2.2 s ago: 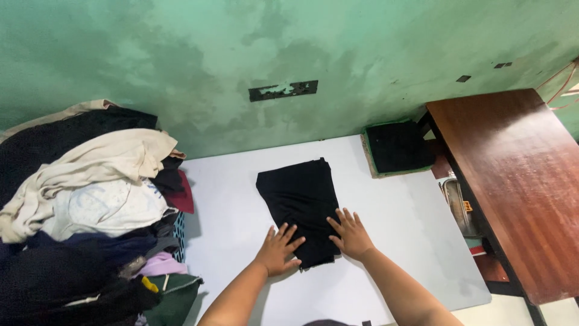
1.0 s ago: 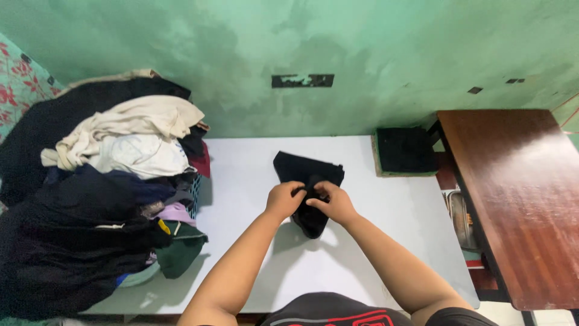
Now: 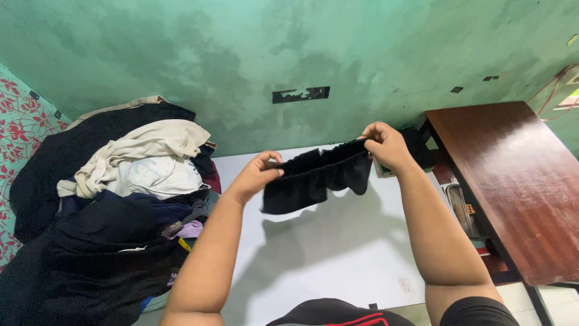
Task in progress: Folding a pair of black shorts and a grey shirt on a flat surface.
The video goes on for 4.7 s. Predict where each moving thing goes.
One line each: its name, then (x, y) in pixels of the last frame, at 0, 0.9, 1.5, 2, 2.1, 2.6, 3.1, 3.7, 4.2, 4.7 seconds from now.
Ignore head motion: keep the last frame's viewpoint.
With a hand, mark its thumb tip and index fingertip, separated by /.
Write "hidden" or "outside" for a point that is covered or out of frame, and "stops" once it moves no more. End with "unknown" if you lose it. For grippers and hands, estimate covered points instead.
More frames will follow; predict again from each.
black shorts: (315, 179) (317, 187) (317, 191) (311, 173) (312, 167) (304, 176) (314, 172) (313, 188) (307, 145) (304, 191)
left hand: (281, 172)/(281, 164) (265, 169)/(267, 165) (272, 172)/(261, 164) (273, 152)/(268, 151) (277, 142)/(268, 143) (306, 137)/(301, 134) (304, 152)/(312, 134) (301, 156)/(304, 147) (292, 169)/(297, 160) (288, 239)/(296, 219)
right hand: (365, 142)/(363, 138) (358, 164)/(361, 161) (352, 161)/(361, 158) (347, 146)/(351, 145) (344, 137)/(347, 140) (314, 136)/(318, 140) (318, 150)/(324, 139) (336, 149)/(329, 140) (335, 167)/(325, 157) (315, 239)/(310, 228)

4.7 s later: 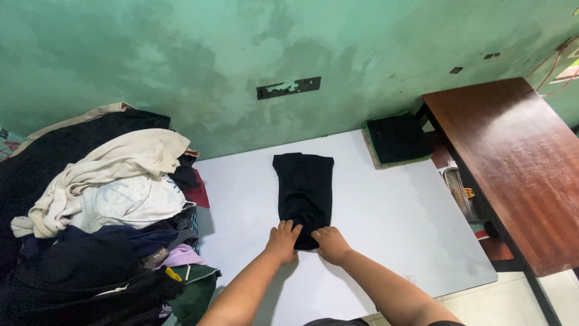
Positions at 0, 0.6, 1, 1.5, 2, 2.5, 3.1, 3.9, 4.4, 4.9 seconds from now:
black shorts: (304, 197) (294, 201) (298, 203) (298, 205) (293, 207) (310, 195) (309, 205) (306, 197) (303, 198) (346, 191)
left hand: (293, 251)/(299, 228) (264, 243)/(269, 225) (270, 243)/(268, 233) (266, 241)/(265, 236) (263, 246)/(264, 244) (255, 194)/(257, 185) (262, 205)/(258, 192) (278, 238)/(277, 233) (290, 240)/(275, 219) (306, 232)/(305, 224)
right hand: (320, 248)/(314, 237) (342, 207)/(337, 201) (338, 186)/(333, 183) (342, 214)/(340, 211) (344, 206)/(342, 204) (368, 163)/(363, 163) (362, 173)/(363, 177) (360, 198)/(354, 193) (332, 207)/(326, 192) (316, 221)/(319, 203)

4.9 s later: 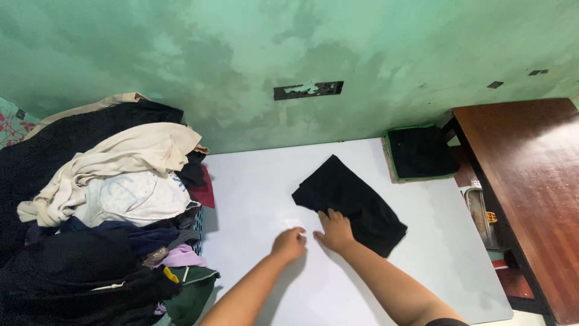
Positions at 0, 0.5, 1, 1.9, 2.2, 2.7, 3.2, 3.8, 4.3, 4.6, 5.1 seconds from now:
black shorts: (350, 204) (327, 207) (329, 208) (323, 206) (325, 206) (326, 207) (326, 214) (318, 208) (320, 213) (308, 214) (300, 208)
left hand: (304, 241)/(304, 233) (279, 233)/(287, 213) (288, 214)/(291, 206) (286, 233)/(282, 220) (263, 224)/(262, 222) (280, 238)/(280, 228) (281, 225)/(280, 222) (305, 243)/(300, 220) (301, 241)/(294, 218) (305, 233)/(298, 213) (281, 204)/(264, 195)
right hand: (315, 232)/(321, 213) (323, 243)/(316, 227) (296, 222)/(299, 209) (315, 235)/(323, 213) (318, 236)/(326, 213) (318, 239)/(315, 229) (325, 227)/(324, 228) (323, 228)/(328, 209) (369, 215)/(378, 202) (348, 235)/(372, 212) (342, 230)/(336, 217)

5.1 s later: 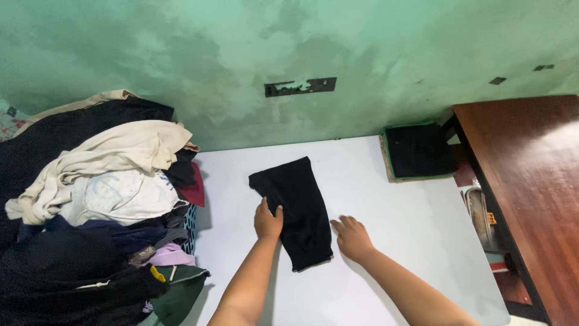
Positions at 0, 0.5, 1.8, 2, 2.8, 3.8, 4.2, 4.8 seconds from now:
black shorts: (299, 211) (312, 229) (315, 209) (314, 209) (311, 209) (328, 223) (330, 219) (329, 218)
left hand: (279, 207)/(262, 197) (288, 201)/(280, 201) (296, 190)/(301, 175) (299, 193)/(294, 172) (282, 229)/(290, 212) (302, 223)/(307, 224) (312, 227)/(308, 204) (312, 218)/(303, 212)
right hand: (341, 234)/(335, 221) (332, 254)/(323, 249) (303, 207)/(302, 188) (302, 209)/(300, 188) (337, 224)/(319, 211) (337, 217)/(337, 222) (349, 216)/(352, 214) (349, 215)/(354, 211)

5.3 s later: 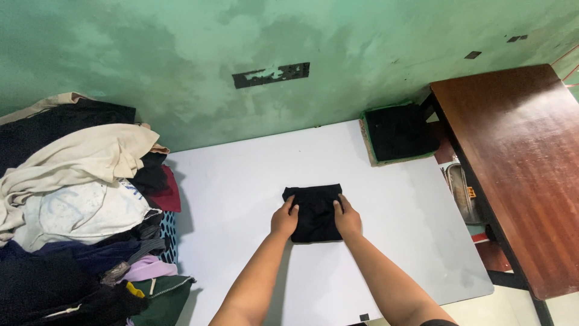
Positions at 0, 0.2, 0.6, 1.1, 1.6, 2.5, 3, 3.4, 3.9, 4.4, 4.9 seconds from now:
black shorts: (316, 214) (312, 210) (317, 208) (312, 212) (311, 217) (312, 216) (285, 205) (287, 205) (287, 210) (290, 221) (355, 171)
left hand: (297, 206)/(294, 196) (278, 205)/(277, 201) (307, 238)/(301, 233) (297, 225)/(286, 217) (288, 205)/(284, 206) (301, 206)/(297, 199) (283, 215)/(275, 191) (284, 213)/(269, 193) (273, 212)/(263, 213) (271, 219)/(264, 215) (337, 169)/(327, 164)
right hand: (335, 201)/(338, 194) (330, 204)/(343, 189) (306, 226)/(317, 200) (306, 230)/(310, 204) (311, 202)/(302, 181) (303, 189)/(302, 186) (292, 214)/(298, 194) (293, 199)/(291, 183) (303, 205)/(313, 201) (308, 218)/(314, 210) (374, 165)/(380, 156)

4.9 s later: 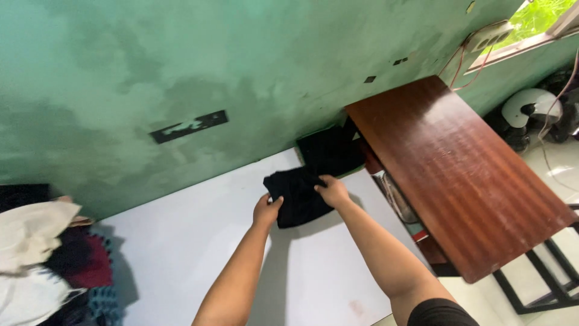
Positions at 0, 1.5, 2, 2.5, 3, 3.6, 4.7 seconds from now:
black shorts: (299, 196) (333, 138) (337, 133) (334, 137) (338, 139) stops
left hand: (283, 197)/(275, 193) (315, 141)/(304, 141) (327, 146)/(322, 133) (327, 155)/(317, 136) (324, 152)/(317, 134) (324, 173)/(317, 153) (227, 263)/(204, 244)
right hand: (316, 186)/(322, 176) (338, 139)/(338, 128) (332, 143)/(330, 131) (325, 144)/(323, 133) (331, 142)/(326, 130) (349, 158)/(346, 141) (239, 249)/(238, 218)

